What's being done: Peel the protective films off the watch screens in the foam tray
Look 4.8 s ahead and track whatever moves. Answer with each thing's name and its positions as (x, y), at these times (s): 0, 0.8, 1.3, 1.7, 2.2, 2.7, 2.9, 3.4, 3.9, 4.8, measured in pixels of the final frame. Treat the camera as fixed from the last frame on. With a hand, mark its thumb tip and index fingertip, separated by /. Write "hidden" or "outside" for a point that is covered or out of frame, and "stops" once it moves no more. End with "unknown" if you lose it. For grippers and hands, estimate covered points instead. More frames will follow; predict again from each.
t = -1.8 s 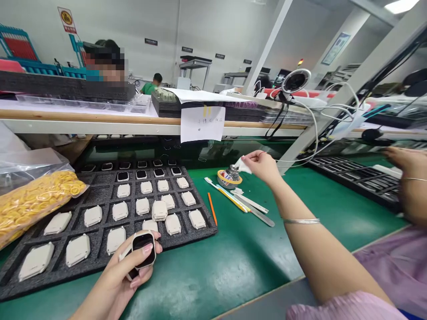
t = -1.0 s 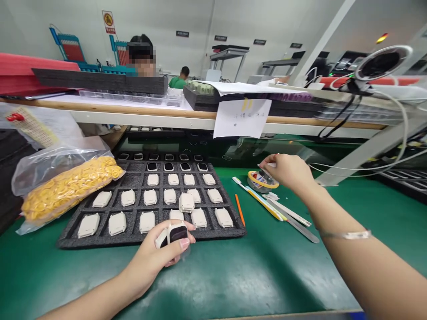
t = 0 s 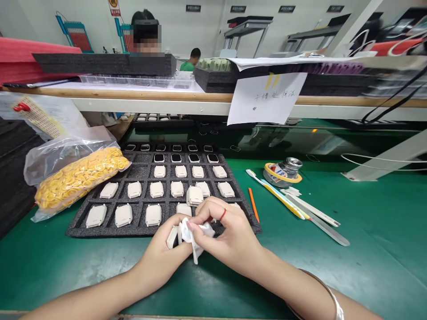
white cleaning wipe: (195, 236) (280, 203) stops
cream smartwatch body: (185, 233) (188, 238) (188, 236) (188, 237) (187, 241) (200, 192) stops
cream smartwatch body: (173, 236) (172, 247) (173, 246) (173, 246) (171, 248) (187, 251) (190, 253) (188, 234) (191, 239) (184, 231)
clear protective film: hidden hidden hidden hidden hidden hidden hidden (189, 233) (216, 186) (191, 253)
left hand: (197, 238)/(195, 230) (183, 212)/(202, 232) (185, 212)/(196, 228) (184, 211)/(194, 232) (184, 208)/(200, 234) (215, 252)/(206, 248) (198, 221)/(203, 249) (185, 211)/(199, 233) (185, 212)/(209, 227) (194, 223)/(200, 223)
right hand: (192, 222)/(199, 230) (211, 237)/(211, 221) (211, 249)/(193, 249) (191, 260)/(186, 247) (182, 266)/(185, 222) (197, 198)/(199, 184) (201, 196)/(202, 177) (191, 240)/(194, 243) (230, 203)/(237, 195) (264, 183)/(264, 185)

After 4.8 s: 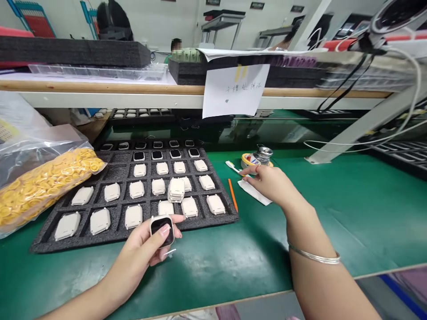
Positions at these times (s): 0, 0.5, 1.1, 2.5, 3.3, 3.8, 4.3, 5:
white cleaning wipe: (255, 191) (203, 213) (185, 238) (249, 191) stops
cream smartwatch body: (162, 231) (169, 234) (169, 238) (168, 240) (171, 245) (166, 240) (187, 185) hidden
clear protective film: (170, 252) (175, 256) hidden (184, 221) hidden hidden hidden hidden
left hand: (171, 222)/(180, 220) (181, 231)/(186, 225) (181, 235)/(191, 228) (165, 214)/(185, 231) (168, 223)/(176, 241) (162, 211)/(177, 232) (168, 218)/(176, 242) (181, 239)/(183, 261)
right hand: (240, 174)/(240, 176) (199, 208)/(203, 208) (175, 215)/(179, 222) (193, 223)/(192, 225) (163, 283)/(160, 225) (166, 259)/(163, 220) (184, 195)/(183, 176) (175, 200)/(164, 192)

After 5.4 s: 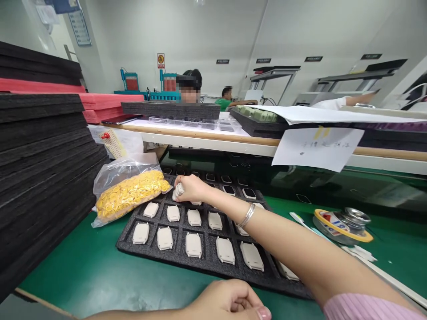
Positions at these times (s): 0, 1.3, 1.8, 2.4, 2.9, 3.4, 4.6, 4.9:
stack of cream smartwatch bodies: (179, 190) (168, 172) (168, 176) (168, 187) (167, 186) hidden hidden hidden
plastic bag of yellow finger cots: (130, 188) (130, 188) (130, 188) (130, 188) (119, 207) (118, 208) (224, 276) (224, 271)
right hand: (174, 192)/(176, 185) (165, 175)/(166, 171) (161, 178)/(161, 174) (159, 188)/(158, 182) (157, 195)/(155, 184) (148, 179)/(148, 177) (275, 222)/(272, 190) (284, 194)/(265, 210)

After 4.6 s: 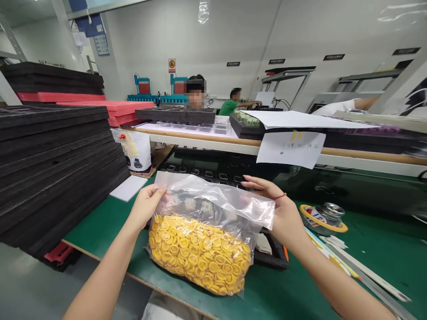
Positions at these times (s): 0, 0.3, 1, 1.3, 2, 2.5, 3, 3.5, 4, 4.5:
plastic bag of yellow finger cots: (204, 236) (205, 232) (209, 222) (208, 218) (222, 210) (217, 209) (220, 208) (219, 209) (219, 210) (222, 205)
white-handled cutter: (368, 272) (368, 272) (368, 272) (368, 272) (351, 254) (381, 261) (286, 213) (267, 215) (267, 208) (299, 206)
flat metal strip: (380, 298) (380, 298) (380, 298) (380, 298) (379, 249) (357, 209) stops
left hand: (170, 183)/(170, 194) (168, 182)/(165, 173) (230, 179)/(221, 182) (229, 178)/(224, 182) (257, 186)/(247, 195) (258, 185)/(253, 192) (262, 184)/(253, 195) (257, 186)/(254, 195) (257, 191)/(253, 198) (252, 180)/(250, 188)
right hand: (240, 198)/(244, 177) (245, 177)/(238, 192) (271, 171)/(239, 191) (250, 200)/(241, 214) (375, 259)/(358, 255) (381, 263)/(376, 265) (291, 216)/(276, 211) (273, 208)/(275, 213) (286, 202)/(285, 208) (316, 203)/(316, 212)

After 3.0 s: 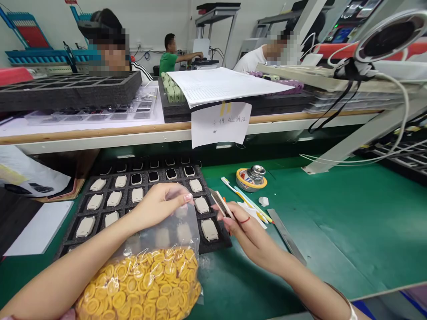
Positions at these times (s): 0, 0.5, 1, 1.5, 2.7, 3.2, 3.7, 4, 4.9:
plastic bag of yellow finger cots: (143, 268) (144, 266) (146, 264) (144, 264) (135, 286) (132, 286) (136, 281) (141, 276) (138, 287)
white-handled cutter: (222, 205) (209, 211) (206, 209) (232, 197) (191, 204) (212, 193) (230, 184) (246, 200) (248, 212)
left hand: (194, 194)/(188, 208) (191, 195)/(190, 205) (191, 200)/(189, 209) (182, 193)/(183, 203) (185, 205)/(184, 217) (182, 200)/(184, 210) (148, 178)/(150, 185) (164, 193)/(161, 175) (144, 212)/(142, 216)
right hand: (226, 217)/(213, 213) (210, 211)/(214, 207) (218, 209)/(220, 207) (242, 200)/(244, 202) (188, 204)/(185, 200) (177, 208)/(179, 206) (234, 190)/(231, 194) (255, 204)/(242, 196) (181, 237)/(185, 246)

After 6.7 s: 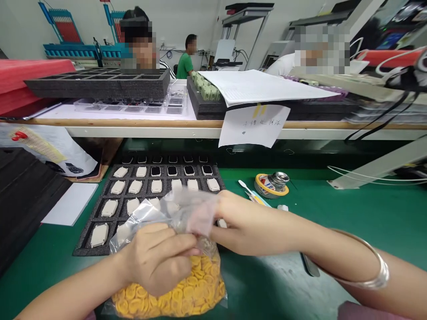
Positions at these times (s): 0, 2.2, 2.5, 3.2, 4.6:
plastic bag of yellow finger cots: (170, 271) (153, 288) (165, 286) (168, 276) (180, 265)
handful of yellow finger cots: hidden hidden hidden (193, 229) (210, 197)
left hand: (183, 249)/(198, 258) (180, 241)/(181, 252) (182, 247)/(175, 265) (176, 233)/(171, 251) (170, 228)/(167, 243)

